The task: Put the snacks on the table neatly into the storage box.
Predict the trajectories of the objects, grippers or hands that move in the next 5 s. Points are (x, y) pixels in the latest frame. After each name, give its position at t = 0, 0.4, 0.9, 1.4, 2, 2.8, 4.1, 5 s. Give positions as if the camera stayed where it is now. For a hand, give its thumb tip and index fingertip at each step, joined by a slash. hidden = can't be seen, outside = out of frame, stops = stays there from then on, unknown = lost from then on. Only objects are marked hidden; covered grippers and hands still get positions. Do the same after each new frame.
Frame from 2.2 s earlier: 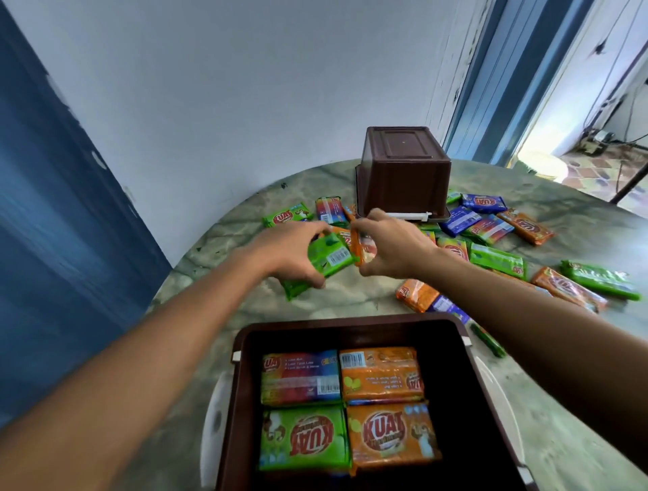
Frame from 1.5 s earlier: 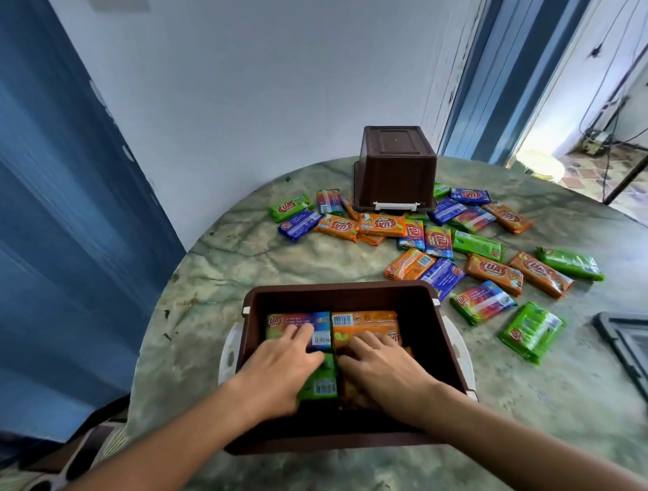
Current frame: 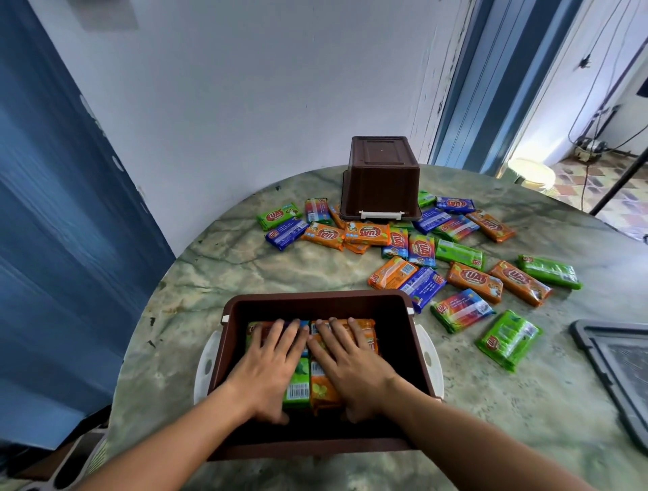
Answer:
green snack packet: (296, 383) (295, 383) (296, 381) (298, 380) (305, 383) (310, 389) (302, 380) (299, 377)
orange snack packet: (324, 387) (322, 385) (323, 383) (324, 381) (333, 385) (351, 384) (344, 377) (335, 374)
left hand: (294, 410)/(305, 322) (293, 409)/(305, 321) (294, 410)/(308, 323) (292, 411)/(303, 322) (289, 424)/(303, 330) (288, 410)/(303, 327) (281, 418)/(308, 328) (281, 411)/(311, 330)
right hand: (341, 409)/(309, 329) (339, 411)/(308, 329) (337, 411)/(308, 328) (336, 408)/(308, 328) (340, 411)/(309, 329) (341, 332)/(352, 336) (345, 410)/(326, 331) (338, 408)/(329, 334)

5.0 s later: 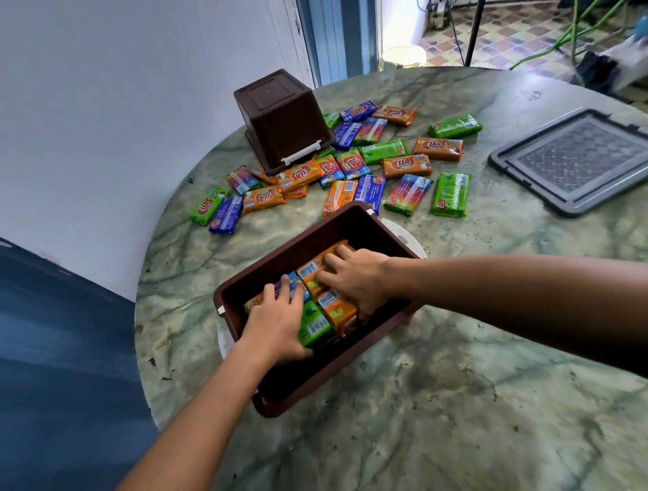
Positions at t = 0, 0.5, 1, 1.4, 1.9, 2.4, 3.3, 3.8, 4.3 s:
green snack packet: (313, 324) (315, 319) (322, 325) (321, 324) (375, 270) stops
orange snack packet: (339, 308) (339, 306) (345, 310) (338, 307) (435, 234) stops
brown storage box: (319, 306) (319, 306) (319, 306) (319, 306) (330, 299) (373, 261) (425, 246) stops
rainbow snack packet: (408, 193) (408, 193) (408, 193) (408, 193) (408, 193) (408, 193) (418, 187) (406, 143) (379, 233)
green snack packet: (451, 194) (451, 194) (451, 194) (451, 194) (451, 194) (451, 194) (449, 195) (466, 136) (429, 225)
left hand: (314, 350)/(300, 276) (320, 350)/(299, 277) (325, 354)/(300, 277) (318, 352)/(302, 277) (224, 304)/(246, 304) (280, 227)/(298, 243) (426, 198)/(410, 175) (404, 160)/(403, 133) (373, 245)/(370, 232)
right hand: (356, 319)/(317, 270) (357, 320)/(316, 268) (358, 319)/(316, 269) (345, 327)/(313, 267) (361, 209)/(375, 228) (433, 195)/(429, 221) (462, 190)/(431, 185) (477, 153)/(475, 126) (443, 222)/(433, 209)

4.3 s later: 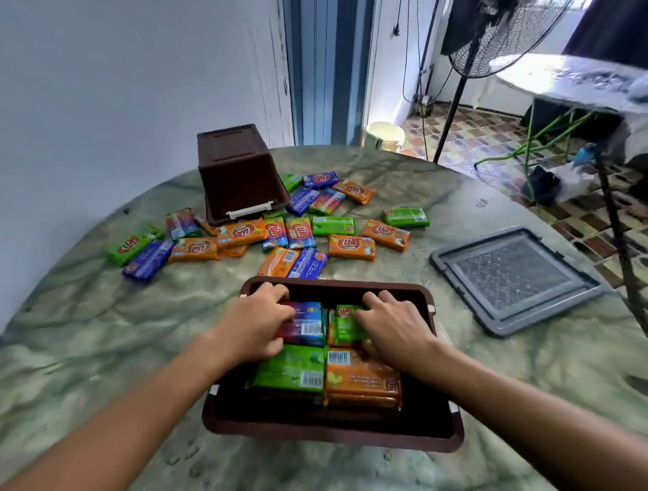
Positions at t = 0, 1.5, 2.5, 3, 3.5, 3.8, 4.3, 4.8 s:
rainbow snack packet: (299, 322) (291, 300) stops
green snack packet: (351, 324) (346, 287) stops
orange snack packet: (278, 263) (278, 263) (279, 262) (283, 258) (304, 271) (310, 341) (311, 337) (313, 336)
blue snack packet: (308, 264) (308, 264) (297, 269) (302, 268) (353, 247) (362, 321) (351, 326) (344, 328)
left hand: (284, 340)/(288, 321) (282, 247)/(280, 237) (279, 273)/(278, 254) (276, 275)/(279, 251) (295, 296)/(307, 255) (296, 360)/(312, 325) (308, 362)/(314, 309) (312, 360)/(305, 283)
right hand: (362, 328)/(357, 309) (322, 234)/(313, 224) (306, 266)/(296, 258) (312, 265)/(299, 259) (363, 260)/(337, 221) (379, 338)/(356, 302) (368, 346)/(345, 304) (355, 353)/(323, 283)

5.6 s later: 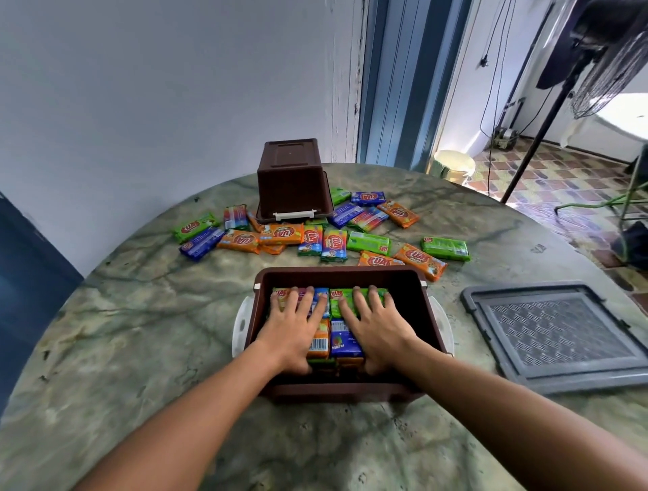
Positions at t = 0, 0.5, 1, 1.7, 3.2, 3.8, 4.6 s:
brown storage box: (342, 336) (342, 336) (342, 336) (342, 336) (342, 336) (344, 337) (287, 392)
orange snack packet: (318, 339) (318, 338) (318, 338) (320, 341) (315, 339) (238, 434) (238, 434)
blue snack packet: (345, 339) (363, 337) (353, 338) (343, 341) (366, 338) (310, 378) (310, 378)
left hand: (314, 364)/(323, 290) (311, 364)/(322, 289) (308, 365)/(321, 289) (317, 366)/(324, 290) (323, 341)/(325, 299) (241, 311)/(256, 324) (143, 450)/(185, 468)
right hand: (355, 364)/(340, 292) (369, 300)/(381, 297) (351, 355)/(348, 281) (351, 352)/(332, 295) (373, 308)/(381, 287) (425, 291)/(413, 323) (351, 294)/(346, 324)

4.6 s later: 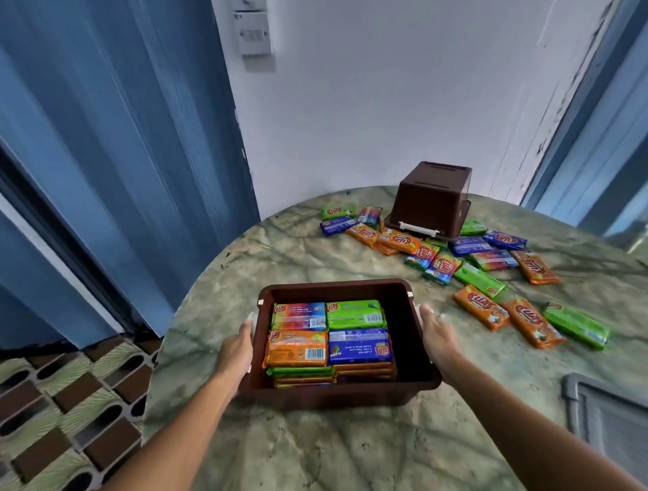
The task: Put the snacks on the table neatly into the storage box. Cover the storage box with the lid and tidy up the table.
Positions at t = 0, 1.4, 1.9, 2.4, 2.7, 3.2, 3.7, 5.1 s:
brown storage box: (339, 344) (338, 368) stops
grey box lid: (613, 425) outside (396, 327) (339, 334) (340, 332) (338, 333) (336, 334) (340, 320)
left hand: (249, 319)/(262, 345) (609, 408)/(577, 384) (292, 337)/(299, 312) (254, 345)/(262, 329) (257, 346)/(259, 321) (260, 344)/(260, 342) (260, 335)/(257, 313) (378, 323)/(361, 306)
right hand: (424, 303)/(410, 328) outside (477, 315)/(476, 313) (421, 328)/(417, 324) (414, 325)/(415, 319) (411, 328)/(421, 334) (389, 328)/(411, 307) (524, 353)/(511, 305)

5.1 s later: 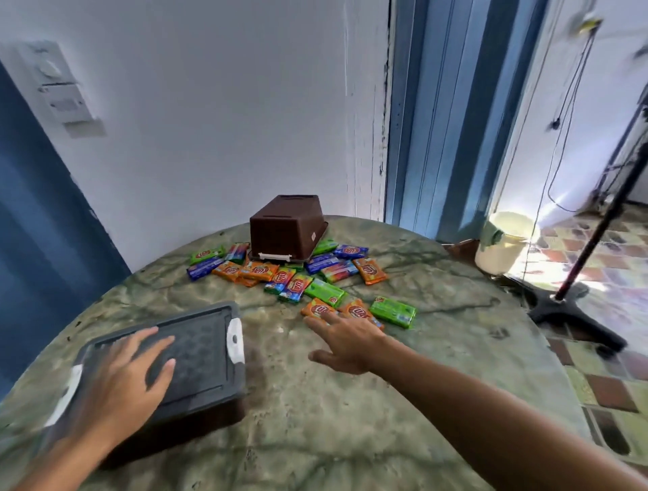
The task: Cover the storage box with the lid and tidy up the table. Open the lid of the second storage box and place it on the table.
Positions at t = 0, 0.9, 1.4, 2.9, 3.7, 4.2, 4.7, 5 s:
brown storage box: (289, 228) (289, 228) (289, 228) (297, 204) (467, 348) (484, 360) stops
grey box lid: hidden hidden hidden (321, 215) (428, 354) (450, 365) (451, 363) (455, 355)
left hand: (171, 360)/(168, 347) (416, 312)/(403, 290) (439, 250)/(418, 240) (304, 221)/(287, 224) (470, 429)/(456, 452) (508, 450)/(504, 478) (524, 463)/(519, 489) (543, 452)/(520, 459)
right hand: (306, 350)/(302, 311) (451, 272)/(420, 247) (458, 219)/(432, 205) (321, 195)/(313, 195) (363, 298)/(365, 300) (397, 312)/(379, 311) (394, 299)/(392, 304) (409, 301)/(405, 303)

